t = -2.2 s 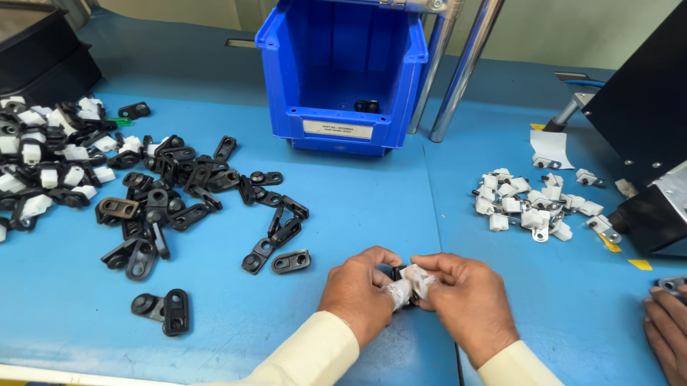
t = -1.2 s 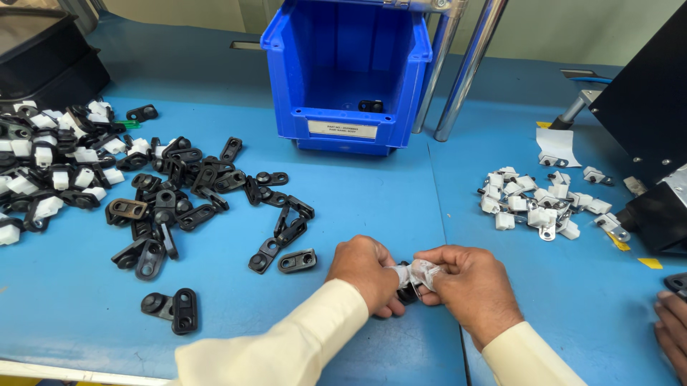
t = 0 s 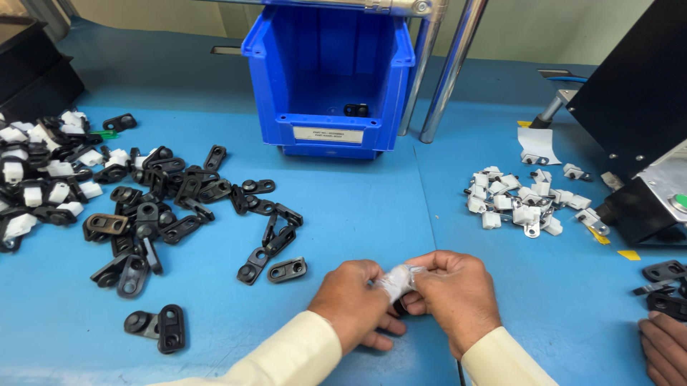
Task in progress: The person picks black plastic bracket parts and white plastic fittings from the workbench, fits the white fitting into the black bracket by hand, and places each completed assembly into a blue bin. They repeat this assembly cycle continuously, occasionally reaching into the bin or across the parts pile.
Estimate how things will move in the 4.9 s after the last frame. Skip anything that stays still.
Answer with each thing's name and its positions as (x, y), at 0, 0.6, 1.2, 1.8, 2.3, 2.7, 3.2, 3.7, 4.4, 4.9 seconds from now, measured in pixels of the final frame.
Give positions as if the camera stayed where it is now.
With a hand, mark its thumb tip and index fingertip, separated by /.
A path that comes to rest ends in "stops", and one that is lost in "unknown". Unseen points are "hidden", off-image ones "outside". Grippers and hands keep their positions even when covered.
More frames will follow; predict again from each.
black bracket with white fitting: (401, 292) (391, 287) (379, 281) (381, 291) (373, 289) (386, 299) (378, 291) (389, 275) (384, 259) (404, 284)
left hand: (394, 286)/(393, 292) (383, 309)/(382, 298) (364, 298)/(371, 290) (373, 306)/(370, 297) (372, 300)/(368, 294) (372, 315)/(377, 304) (363, 308)/(372, 299) (382, 294)/(384, 285) (389, 270)/(383, 270) (394, 279)/(404, 271)
right hand: (413, 271)/(405, 270) (403, 272)/(396, 272) (401, 273)/(401, 290) (404, 289)/(391, 290) (401, 298)/(391, 287) (408, 293)/(397, 296) (405, 300)/(394, 296) (406, 293)/(394, 287) (415, 289)/(396, 274) (424, 277)/(406, 277)

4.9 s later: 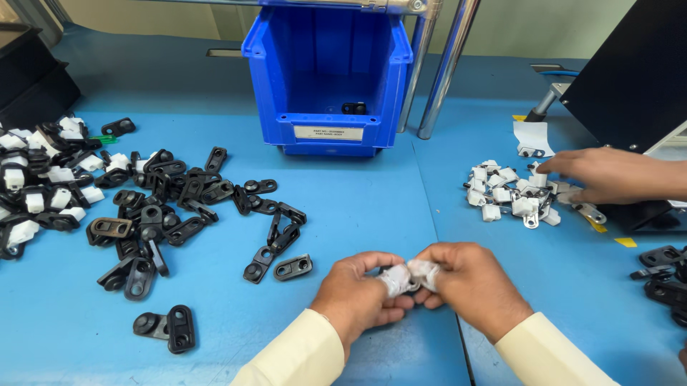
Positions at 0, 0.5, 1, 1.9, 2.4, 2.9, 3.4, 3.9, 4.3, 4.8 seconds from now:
black bracket with white fitting: (410, 279) (411, 266) (396, 273) (415, 262) (415, 262) (409, 263) (414, 259) (405, 263) (404, 267) (413, 269)
left hand: (401, 274)/(410, 266) (398, 264)/(402, 259) (383, 291)/(397, 265) (404, 268)/(408, 264) (403, 270)/(412, 267) (394, 272)/(396, 253) (397, 271)/(406, 260) (398, 261)/(396, 258) (382, 277)/(395, 266) (414, 292)/(402, 253)

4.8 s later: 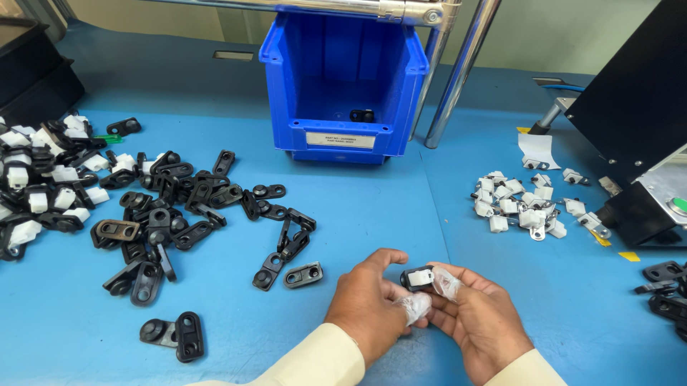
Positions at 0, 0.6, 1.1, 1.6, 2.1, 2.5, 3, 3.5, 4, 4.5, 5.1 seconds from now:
black bracket with white fitting: (420, 279) (375, 126) (315, 91) stops
blue plastic bin: (342, 88) (342, 88) (345, 87) (366, 88) stops
black oval bracket: (303, 276) (303, 276) (303, 276) (304, 275) (361, 283) (392, 284) (394, 283) (391, 291) (398, 291) (403, 289) (415, 292)
white fitting with metal tab: (498, 224) (498, 224) (498, 224) (498, 224) (496, 228) (495, 230) (492, 254) (468, 255) (431, 265) (411, 263) (434, 277)
left hand: (422, 303)/(409, 263) (317, 267)/(324, 253) (285, 114)/(271, 106) (290, 187)/(291, 178) (352, 289)/(362, 280) (388, 283)/(385, 274) (383, 277)/(388, 274) (385, 292)/(380, 289) (387, 285)/(385, 275) (392, 283)/(387, 280) (399, 278)/(395, 286)
right hand: (441, 273)/(426, 272) (402, 146)/(403, 122) (386, 293)/(391, 251) (316, 296)/(312, 256) (459, 237)/(466, 213) (506, 249)/(499, 216) (486, 263)/(480, 236) (471, 271)/(462, 239) (438, 281)/(428, 250) (417, 275)/(407, 248) (434, 288)/(434, 266)

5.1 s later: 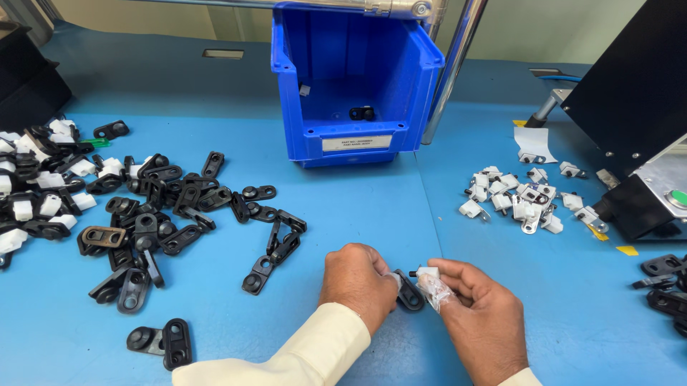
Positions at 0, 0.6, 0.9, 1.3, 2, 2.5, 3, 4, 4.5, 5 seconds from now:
white fitting with metal tab: (427, 276) (415, 277) (408, 284) (412, 276) (420, 278) (412, 279) (411, 278) stops
left hand: (393, 277)/(389, 285) (391, 276)/(391, 281) (388, 276)/(391, 281) (390, 282)/(391, 280) (395, 284)/(391, 275) (397, 281)/(386, 285) (392, 288)/(389, 281) (384, 290)/(390, 270) (386, 285)/(389, 270) (401, 288)/(395, 287)
right hand: (428, 286)/(428, 264) (415, 283)/(426, 266) (417, 298)/(406, 269) (418, 285)/(412, 263) (425, 288)/(424, 265) (420, 288)/(410, 259) (413, 287)/(409, 258) (414, 283)/(407, 264) (422, 279)/(408, 264) (414, 278)/(405, 263)

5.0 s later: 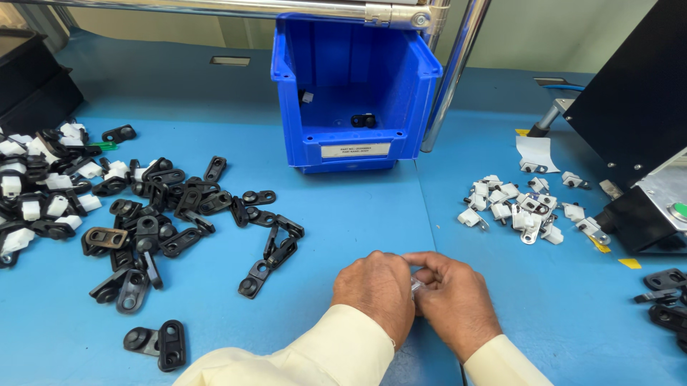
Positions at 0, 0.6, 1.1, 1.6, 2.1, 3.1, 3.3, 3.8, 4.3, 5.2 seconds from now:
black oval bracket: (401, 292) (402, 287) (392, 291) (388, 283) (383, 271) (379, 272) (373, 272) (379, 268) stops
white fitting with metal tab: (408, 282) (408, 282) (403, 278) (399, 270) (368, 260) (379, 267) (372, 266) (379, 261) stops
left hand: (398, 296)/(392, 295) (388, 292)/(388, 281) (384, 299)/(384, 295) (399, 300)/(381, 291) (372, 279)/(374, 276) (366, 292)/(371, 280) (370, 283)/(367, 276) (365, 285)/(369, 271) (371, 284)/(373, 273) (378, 287)/(381, 276)
right hand: (412, 286)/(404, 271) (414, 275)/(405, 274) (411, 271)/(404, 275) (408, 263)/(403, 263) (398, 272)/(393, 269) (405, 286)/(395, 269) (401, 280)/(389, 273) (400, 286)/(386, 280) (402, 279)/(394, 279) (400, 283)/(394, 282)

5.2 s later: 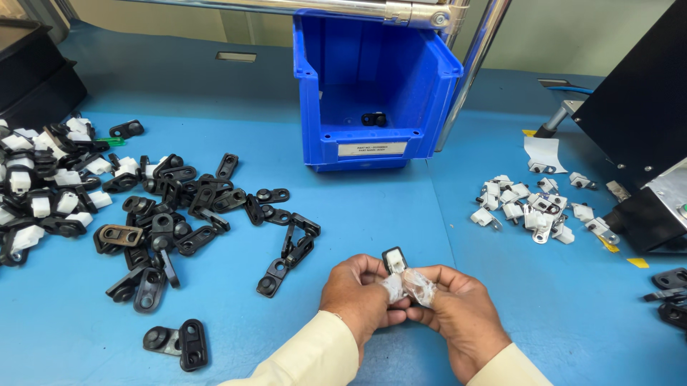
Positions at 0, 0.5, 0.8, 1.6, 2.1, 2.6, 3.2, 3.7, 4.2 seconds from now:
black oval bracket: (395, 267) (384, 280) (378, 266) (403, 246) (417, 249) (408, 251) (428, 262) (422, 268) (424, 277)
white fitting with metal tab: (395, 261) (390, 283) (386, 266) (405, 249) (412, 248) (407, 257) (422, 264) (416, 268) (418, 278)
left hand: (391, 285)/(393, 275) (383, 295)/(396, 274) (393, 260)/(390, 252) (404, 260)/(399, 242) (404, 253)/(404, 250) (405, 266)/(400, 246) (406, 273)/(413, 261) (406, 260)/(414, 271) (414, 271)/(410, 272)
right hand: (411, 282)/(405, 281) (417, 287)/(404, 286) (423, 285)/(410, 260) (431, 247)/(421, 244) (434, 249)/(421, 262) (436, 277)/(417, 263) (437, 271)/(426, 277) (440, 277)/(426, 281) (437, 278)/(427, 281)

